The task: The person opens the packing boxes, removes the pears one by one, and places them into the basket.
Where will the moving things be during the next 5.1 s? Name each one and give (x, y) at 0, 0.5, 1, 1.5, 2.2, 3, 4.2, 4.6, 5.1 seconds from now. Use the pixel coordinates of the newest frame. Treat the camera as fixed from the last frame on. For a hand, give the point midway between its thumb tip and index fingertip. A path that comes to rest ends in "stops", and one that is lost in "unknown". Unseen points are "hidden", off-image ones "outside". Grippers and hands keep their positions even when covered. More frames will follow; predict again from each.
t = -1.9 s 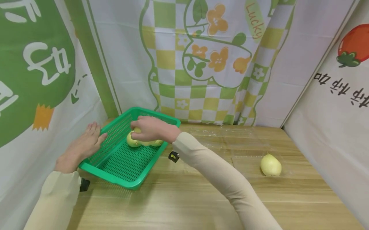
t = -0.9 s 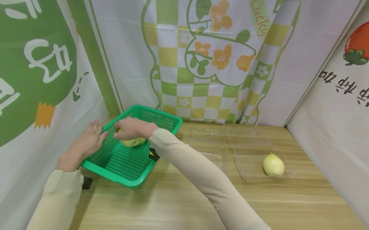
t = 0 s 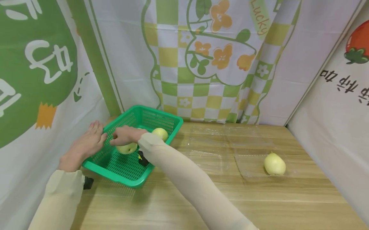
right hand: (108, 140) (111, 145) (114, 145) (114, 142) (118, 129) (136, 132) (176, 132) (193, 133) (209, 136)

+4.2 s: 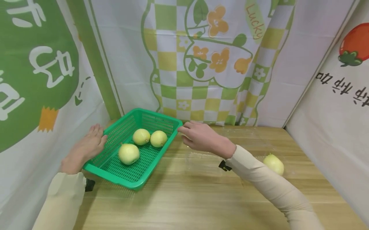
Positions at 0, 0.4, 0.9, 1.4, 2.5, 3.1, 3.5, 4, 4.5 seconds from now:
right hand: (175, 134) (192, 135) (208, 137) (225, 139) (244, 151) (252, 157) (253, 160) stops

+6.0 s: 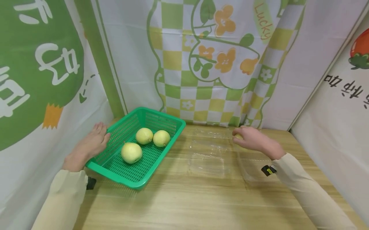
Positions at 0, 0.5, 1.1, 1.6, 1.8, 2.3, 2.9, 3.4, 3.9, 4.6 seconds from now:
pale yellow pear: (242, 137) (225, 132) (204, 127) (188, 126) (184, 126) (170, 134) (155, 141) (153, 146) (151, 149) (151, 153)
right hand: (226, 136) (209, 131) (188, 126) (173, 125) (169, 126) (155, 129) (141, 136) (139, 142) (136, 145) (138, 150)

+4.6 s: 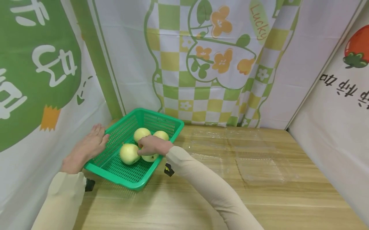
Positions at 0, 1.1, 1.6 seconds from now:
right hand: (136, 151) (145, 141) (161, 131)

